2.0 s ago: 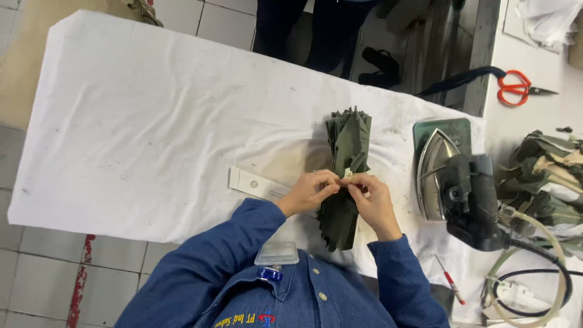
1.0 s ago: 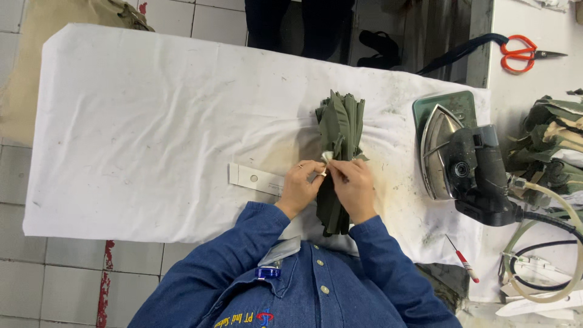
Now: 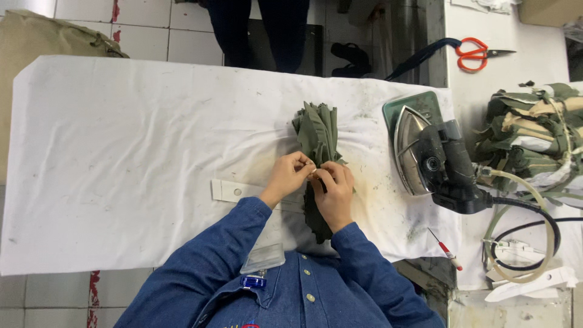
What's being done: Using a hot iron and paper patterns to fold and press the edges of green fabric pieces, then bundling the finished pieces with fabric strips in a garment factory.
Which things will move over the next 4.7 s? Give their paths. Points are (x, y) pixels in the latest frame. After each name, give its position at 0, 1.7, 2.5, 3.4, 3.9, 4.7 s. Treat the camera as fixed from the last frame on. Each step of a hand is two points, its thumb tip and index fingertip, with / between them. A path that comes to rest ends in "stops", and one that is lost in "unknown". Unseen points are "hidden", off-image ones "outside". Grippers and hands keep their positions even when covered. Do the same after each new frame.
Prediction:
green fabric bundle with white tie: (320, 169) outside outside outside stops
long cream fabric strip: (556, 114) (556, 114) (556, 114) (556, 128) (569, 144) (565, 168)
left hand: (315, 170)/(313, 171) (342, 203)/(345, 202) (507, 277)/(503, 276) outside outside/(574, 167) outside
right hand: (314, 179)/(316, 180) outside outside (575, 166)/(577, 171) outside (567, 185)/(569, 181)

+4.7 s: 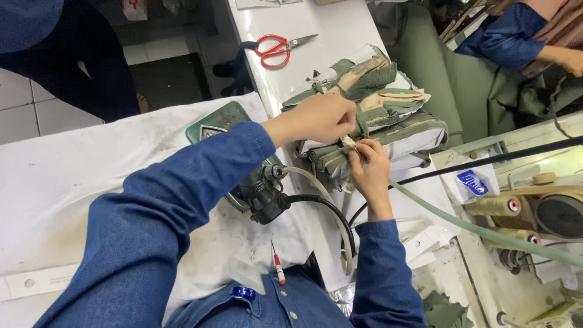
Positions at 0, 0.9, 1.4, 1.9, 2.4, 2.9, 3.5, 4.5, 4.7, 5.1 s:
long cream fabric strip: (347, 140) (344, 136) (360, 135) (317, 72) (265, 12) (280, 67) stops
tied green and tan fabric bundle: (351, 80) (351, 80) (351, 80) (351, 80) (351, 80) (351, 80) (351, 80) (349, 86) (341, 87) (338, 100)
thick stack of tied fabric pieces: (383, 132) (383, 132) (383, 132) (383, 132) (383, 132) (376, 140) (377, 158) (379, 188) stops
left hand: (354, 133)/(353, 131) (355, 183)/(347, 190) (347, 124)/(342, 118) (298, 20)/(310, 51) (298, 68)/(296, 55) (365, 156)/(361, 142) (390, 190)/(385, 179) (361, 102)/(333, 80) (352, 89)/(329, 68) (347, 95)/(329, 84)
right hand: (352, 157)/(353, 152) (357, 152)/(358, 150) (374, 163)/(373, 160) (413, 176)/(400, 178) (374, 192)/(371, 201) (355, 189)/(375, 185) (356, 193)/(399, 187) (383, 121)/(405, 122) (387, 90)/(384, 120) (374, 97)/(374, 125)

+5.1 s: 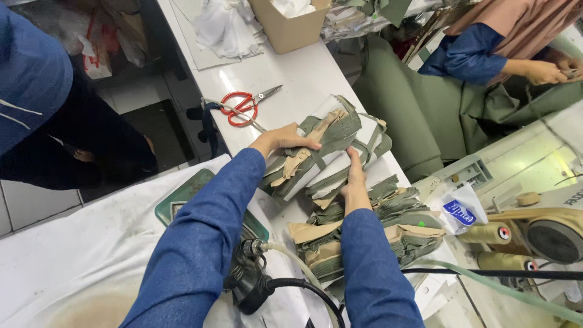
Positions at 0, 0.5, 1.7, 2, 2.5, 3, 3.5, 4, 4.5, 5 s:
tied green and tan fabric bundle: (312, 150) (332, 142) (214, 224) (113, 302) outside outside outside outside outside outside
large tied white and green fabric bundle: (351, 162) (363, 165) (373, 247) outside outside outside stops
small green and white fabric roll: hidden hidden hidden (281, 176) (281, 176) (281, 176) (317, 147) (325, 161) (100, 256) outside
left hand: (319, 150)/(300, 135) (345, 144)/(333, 134) (186, 247)/(217, 241) (74, 310)/(91, 289) outside outside outside outside outside outside
right hand: (347, 147)/(352, 168) (384, 146)/(363, 139) (417, 314)/(393, 318) outside outside outside (293, 137)/(332, 131) (318, 154)/(320, 148) outside/(96, 305) outside

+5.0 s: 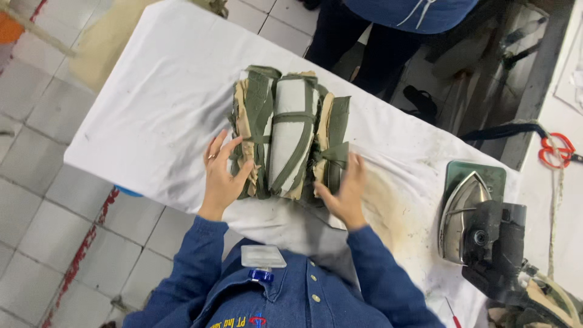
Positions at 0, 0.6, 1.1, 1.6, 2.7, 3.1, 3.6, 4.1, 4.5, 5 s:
small green and white fabric roll: (332, 148) (328, 160) (328, 160) (328, 160) (328, 160) (328, 160) (328, 160) (335, 153) (361, 186) (358, 173)
narrow white paper pattern: (317, 219) (313, 227) outside hidden hidden hidden hidden hidden hidden hidden
stack of wide paper patterns: hidden hidden outside hidden outside (447, 253) (130, 127) (187, 136) stops
left hand: (254, 167)/(241, 144) (310, 153)/(310, 129) (387, 290)/(405, 284) outside outside (443, 291)/(427, 274) (158, 166)/(131, 150) (170, 157)/(141, 128) (182, 151)/(148, 117) (329, 223)/(338, 199)
right hand: (313, 188)/(349, 155) (336, 250)/(342, 253) outside outside outside outside (392, 235)/(426, 220) (322, 183)/(348, 153) (366, 224)/(374, 201) (330, 219)/(372, 182)

